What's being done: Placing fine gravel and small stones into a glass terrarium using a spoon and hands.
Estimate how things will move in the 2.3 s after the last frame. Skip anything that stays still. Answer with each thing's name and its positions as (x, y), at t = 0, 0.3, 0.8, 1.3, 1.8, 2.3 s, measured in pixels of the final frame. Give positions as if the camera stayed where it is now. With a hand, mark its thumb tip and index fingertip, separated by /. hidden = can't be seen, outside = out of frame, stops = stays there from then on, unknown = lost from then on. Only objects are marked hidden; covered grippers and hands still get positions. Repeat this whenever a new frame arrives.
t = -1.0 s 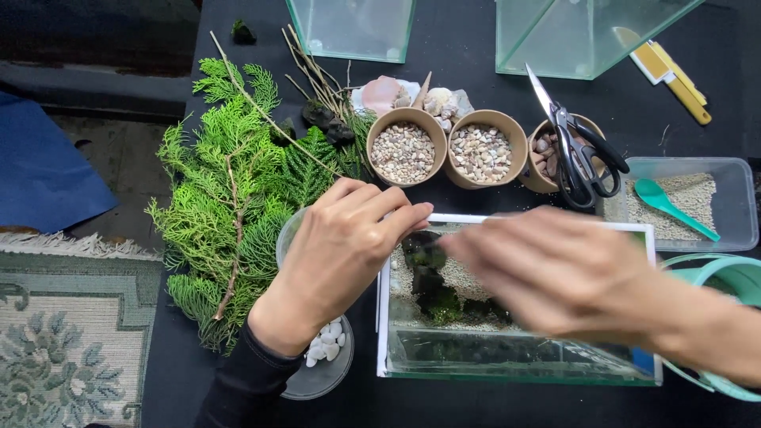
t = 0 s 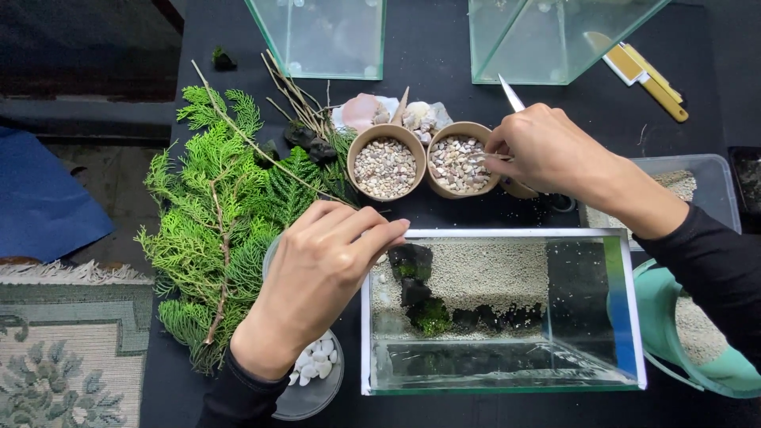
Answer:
small pale pebble: hidden hidden (486, 165) (457, 190) (422, 221) (377, 260)
left hand: (398, 239)/(402, 226) (399, 239)/(402, 227) (396, 241)/(401, 226) (394, 241)/(400, 223) (397, 241)/(398, 227) (393, 242)/(390, 214)
right hand: (486, 164)/(489, 153) (487, 161)/(488, 152) (490, 162)/(490, 154) (505, 251)/(493, 229) (444, 274)/(416, 264) (469, 293)/(447, 269)

